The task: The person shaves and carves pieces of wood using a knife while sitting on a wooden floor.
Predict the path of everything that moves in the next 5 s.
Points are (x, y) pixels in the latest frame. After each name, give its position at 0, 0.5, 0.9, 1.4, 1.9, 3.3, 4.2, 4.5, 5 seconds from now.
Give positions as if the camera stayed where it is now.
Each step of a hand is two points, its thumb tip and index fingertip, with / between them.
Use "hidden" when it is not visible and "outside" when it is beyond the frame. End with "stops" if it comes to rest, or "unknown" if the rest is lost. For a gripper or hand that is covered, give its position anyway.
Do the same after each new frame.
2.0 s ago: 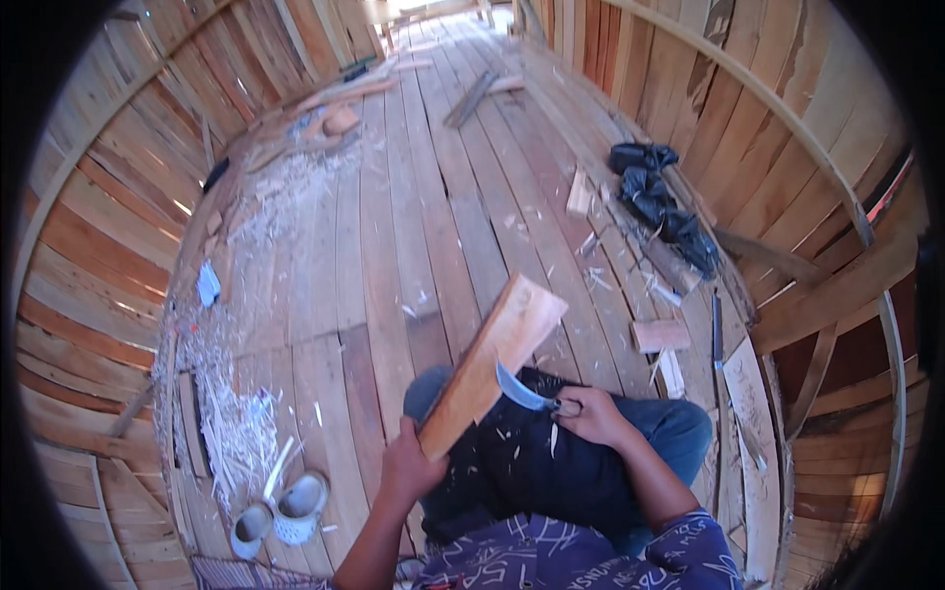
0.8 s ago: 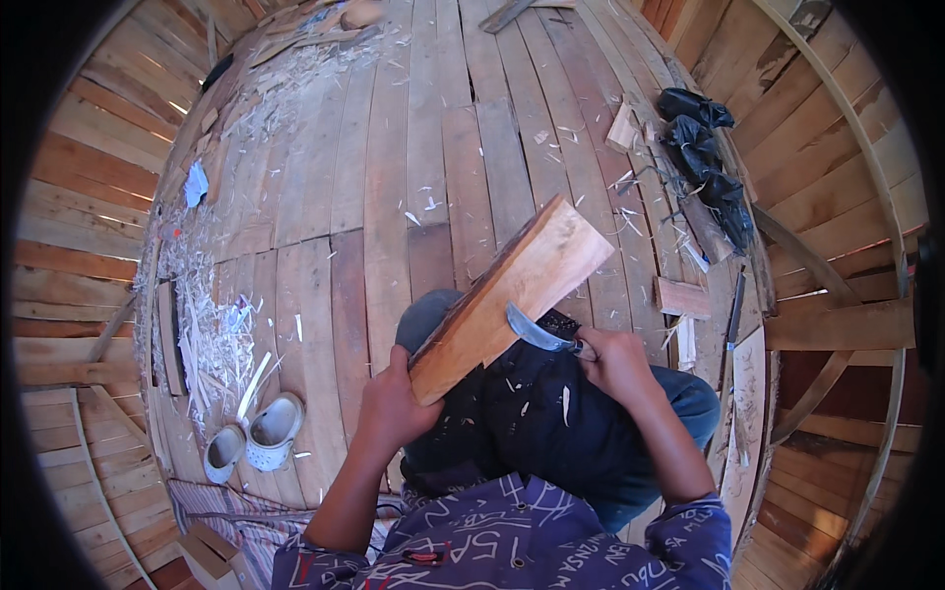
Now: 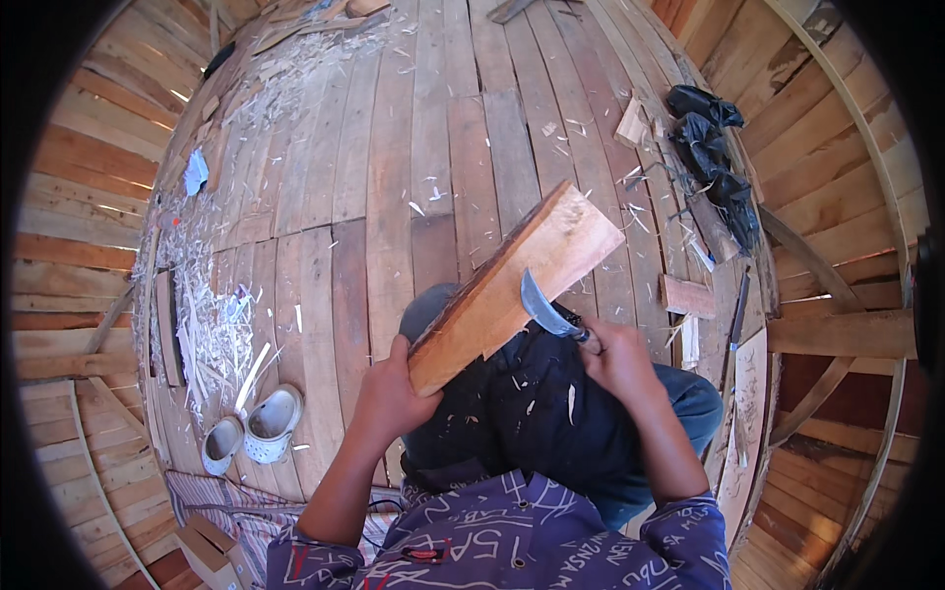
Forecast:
curved-blade knife: (549, 316) (539, 321) (595, 284) (577, 313) (521, 317) (638, 274) (573, 315) (549, 328) (584, 256)
right hand: (588, 345)/(584, 329) (575, 342)/(577, 332) (568, 347)/(568, 343) (562, 379)/(560, 377) (560, 352)/(556, 345) (614, 331)/(614, 329) (633, 275)/(644, 285) (571, 349)/(600, 350) (600, 280)/(630, 293)

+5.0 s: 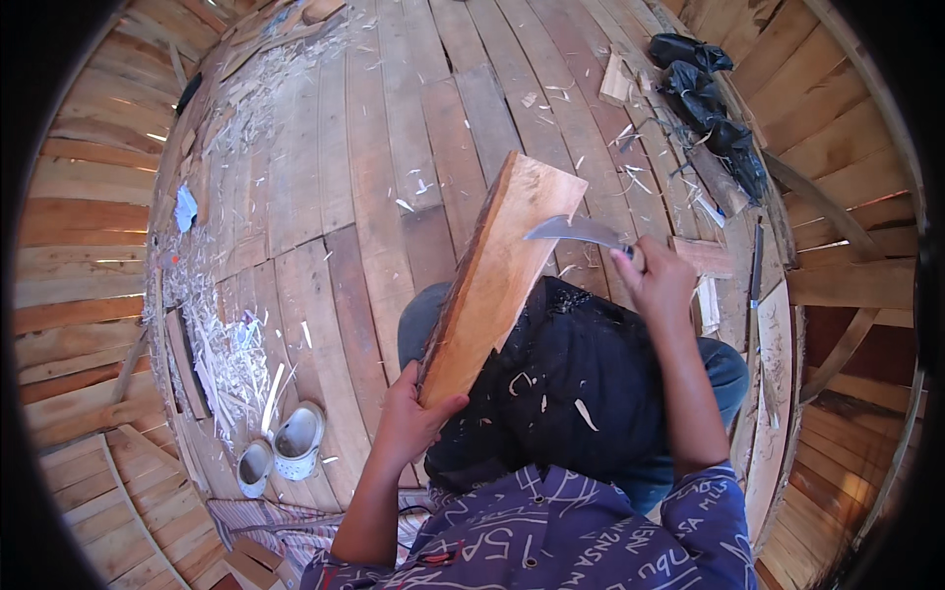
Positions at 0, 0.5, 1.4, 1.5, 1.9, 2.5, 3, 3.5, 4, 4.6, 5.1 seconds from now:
tapered wooden board with bark edge: (498, 276) (496, 276) (486, 279) (483, 278) (474, 276) (475, 290) (483, 281) (486, 279) (484, 279) (492, 288) (489, 286)
curved-blade knife: (585, 232) (742, 161) (591, 281) (517, 311) (705, 193) (509, 327) (526, 271) (503, 306) (494, 328) (513, 332) (513, 322)
left hand: (462, 400)/(443, 376) (458, 396)/(434, 373) (453, 404)/(435, 373) (446, 406)/(432, 372) (446, 402)/(432, 374) (430, 448)/(444, 418) (445, 427)/(450, 408) (448, 423)/(449, 400) (450, 423)/(449, 392) (451, 430)/(451, 395) (454, 430)/(449, 390)
right hand: (606, 256)/(640, 265) (739, 184)/(735, 205) (620, 297)/(646, 306) (563, 315)/(595, 314) (706, 211)/(716, 239) (540, 346)/(591, 345) (553, 283)/(604, 263) (538, 341)/(577, 328) (533, 343)/(577, 325) (549, 351)/(593, 349) (546, 337)/(595, 327)

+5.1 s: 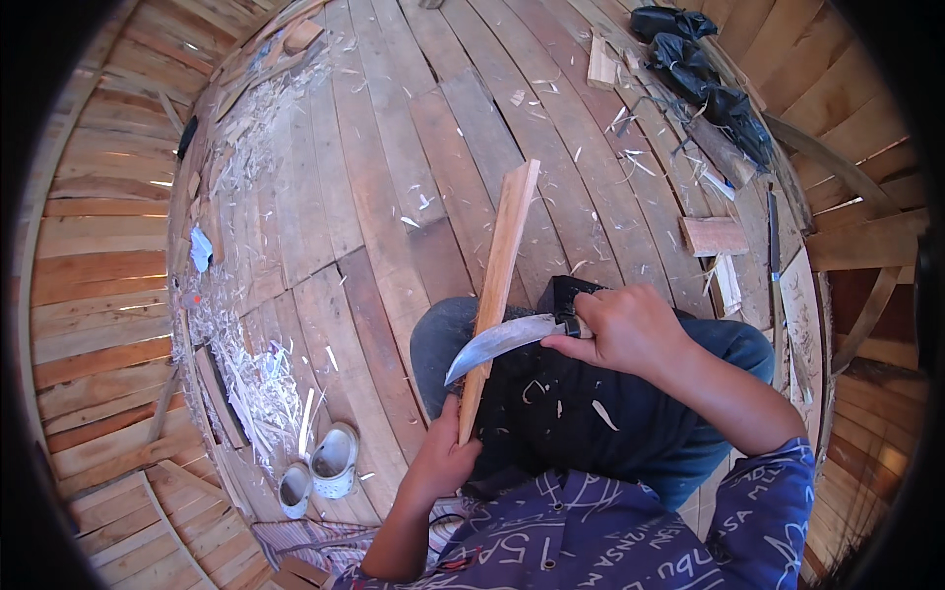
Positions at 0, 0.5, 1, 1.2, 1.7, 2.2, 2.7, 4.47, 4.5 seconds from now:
tapered wooden board with bark edge: (495, 296) (491, 298) (492, 296) (490, 298) (497, 301) (470, 298) (489, 314) (488, 316) (482, 317)
curved-blade knife: (517, 333) (599, 262) (512, 325) (512, 322) (633, 248) (509, 215) (509, 309) (535, 267) (531, 237)
left hand: (474, 443)/(467, 404) (464, 448)/(472, 401) (473, 441)/(469, 403) (470, 441)/(464, 406) (472, 441)/(468, 408) (459, 445)/(464, 414) (455, 454)/(466, 410) (474, 455)/(472, 426) (473, 455)/(471, 425)
right hand: (551, 346)/(601, 328) (627, 280)/(657, 294) (544, 340)/(594, 328) (546, 335)/(598, 315) (644, 271)/(665, 294) (551, 221)/(584, 227) (541, 326)/(589, 323) (565, 266)/(608, 267) (569, 247)/(610, 247)

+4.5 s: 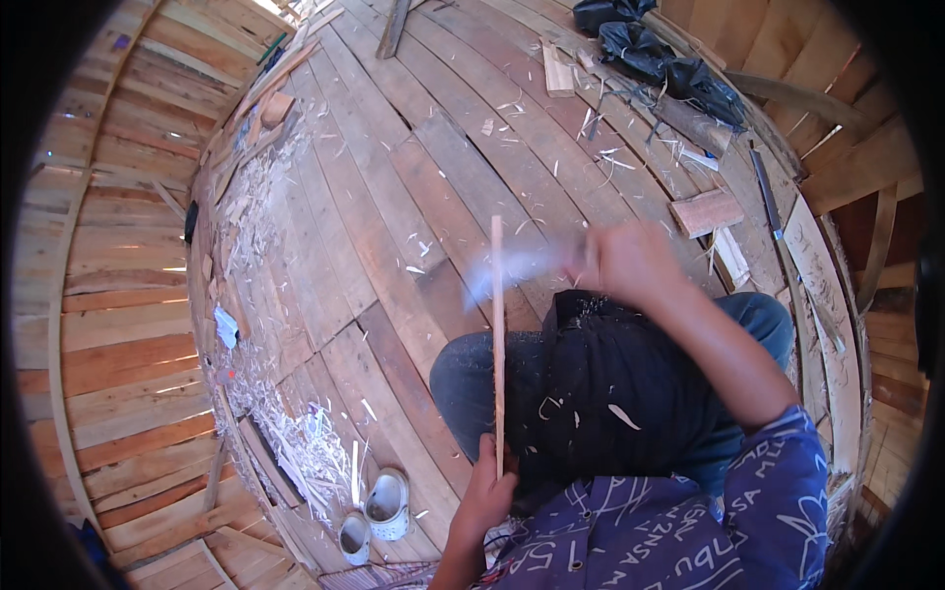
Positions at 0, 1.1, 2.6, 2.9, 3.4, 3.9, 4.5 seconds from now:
tapered wooden board with bark edge: (499, 345) (527, 357) (504, 354) (536, 358) (509, 351) (505, 347) (494, 349)
curved-blade knife: (524, 263) (577, 321) (541, 335) (538, 321) (532, 298) (554, 254) hidden
right hand: (561, 264)/(603, 254) (609, 335)/(651, 332) (570, 349)/(613, 340) (603, 135)/(619, 175) (558, 310)/(597, 298) (576, 274)/(614, 285) (556, 201)/(588, 229)

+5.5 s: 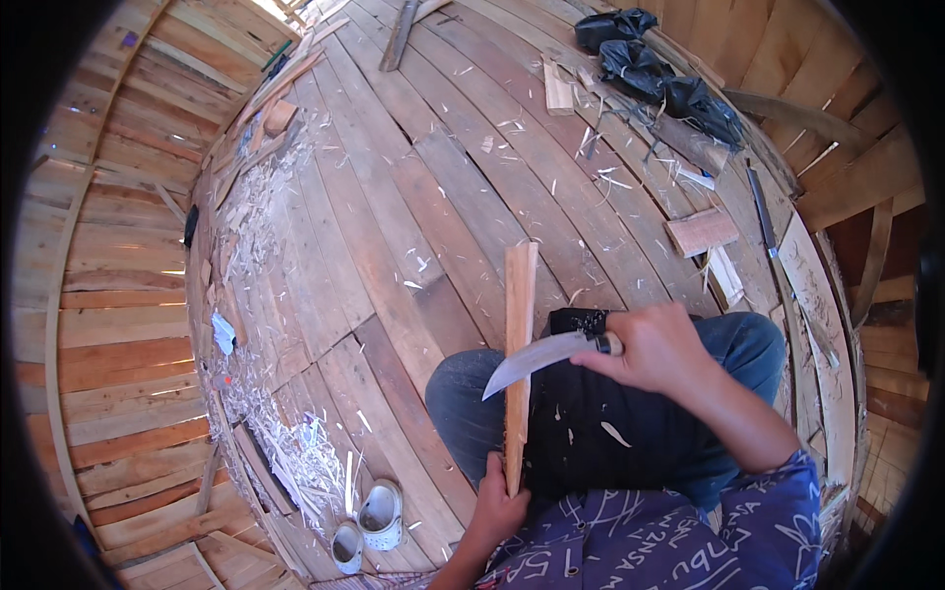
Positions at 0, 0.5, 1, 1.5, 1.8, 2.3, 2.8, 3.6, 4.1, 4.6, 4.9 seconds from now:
tapered wooden board with bark edge: (518, 363) (521, 351) (522, 355) (532, 357) (527, 358) (531, 359) (529, 362) (536, 362) stops
curved-blade knife: (551, 350) (571, 272) (538, 371) (565, 360) (674, 131) (674, 108) (663, 110) (645, 114) (634, 178) (612, 262) (594, 318)
left hand: (521, 484)/(512, 464) (528, 473)/(510, 455) (534, 473)/(508, 456) (536, 474)/(509, 458) (536, 476)/(507, 461) (542, 477)/(515, 458) (543, 480)/(518, 462) (541, 482)/(514, 462) (555, 479)/(521, 465) stops
right hand: (577, 366)/(626, 345) (590, 287)/(642, 267) (569, 364)/(616, 338) (595, 362)/(636, 346) (685, 144)/(711, 174) (676, 122)/(691, 162) (581, 206)/(619, 219) (661, 136)/(680, 171) (655, 148)/(689, 175) (602, 216)/(649, 229) (614, 316)/(659, 309)

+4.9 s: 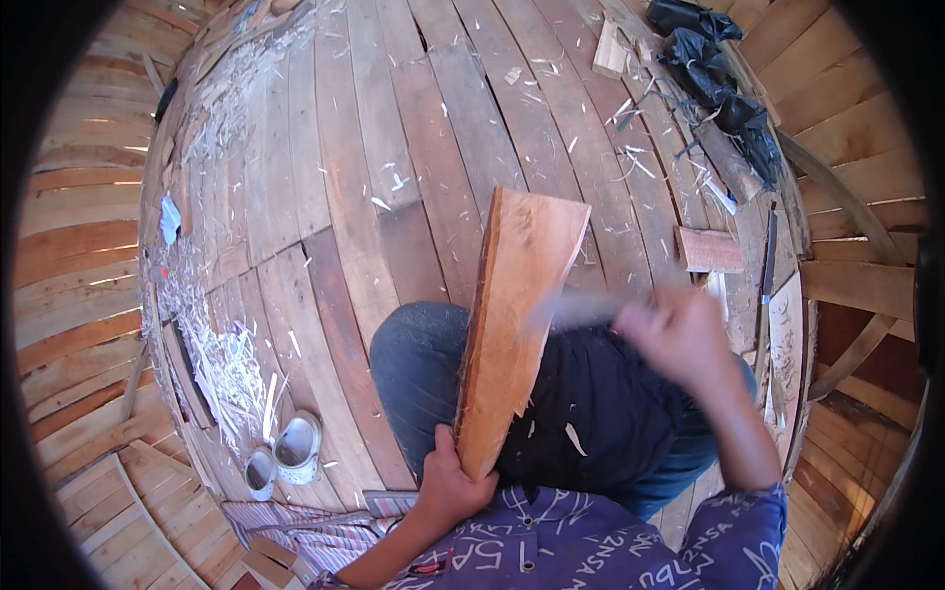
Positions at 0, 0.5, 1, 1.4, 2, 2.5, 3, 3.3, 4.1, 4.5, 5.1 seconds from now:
tapered wooden board with bark edge: (509, 327) (512, 328) (515, 324) (504, 328) (484, 322) (487, 321) (495, 314) (506, 311) (554, 325) (604, 278) (603, 272)
curved-blade knife: (591, 308) (717, 152) (618, 173) (546, 383) (554, 236) (530, 330) (522, 292) (560, 280) (652, 251) (697, 256) (636, 265)
left hand: (490, 463)/(457, 439) (485, 466)/(456, 439) (492, 462)/(462, 434) (489, 466)/(459, 440) (486, 451)/(452, 430) (486, 453)/(452, 427) (494, 448)/(454, 426) (504, 452)/(467, 430) (547, 451)/(595, 388) (579, 415)/(617, 365) (539, 380)/(532, 368)
right hand: (617, 316)/(662, 323) (718, 175)/(732, 213) (635, 195)/(664, 232) (569, 399)/(620, 391) (569, 255)/(616, 247) (555, 349)/(604, 335) (549, 308)/(595, 286) (688, 161)/(695, 194) (648, 275)/(648, 306) (619, 317)/(647, 319) (633, 306)/(640, 310)

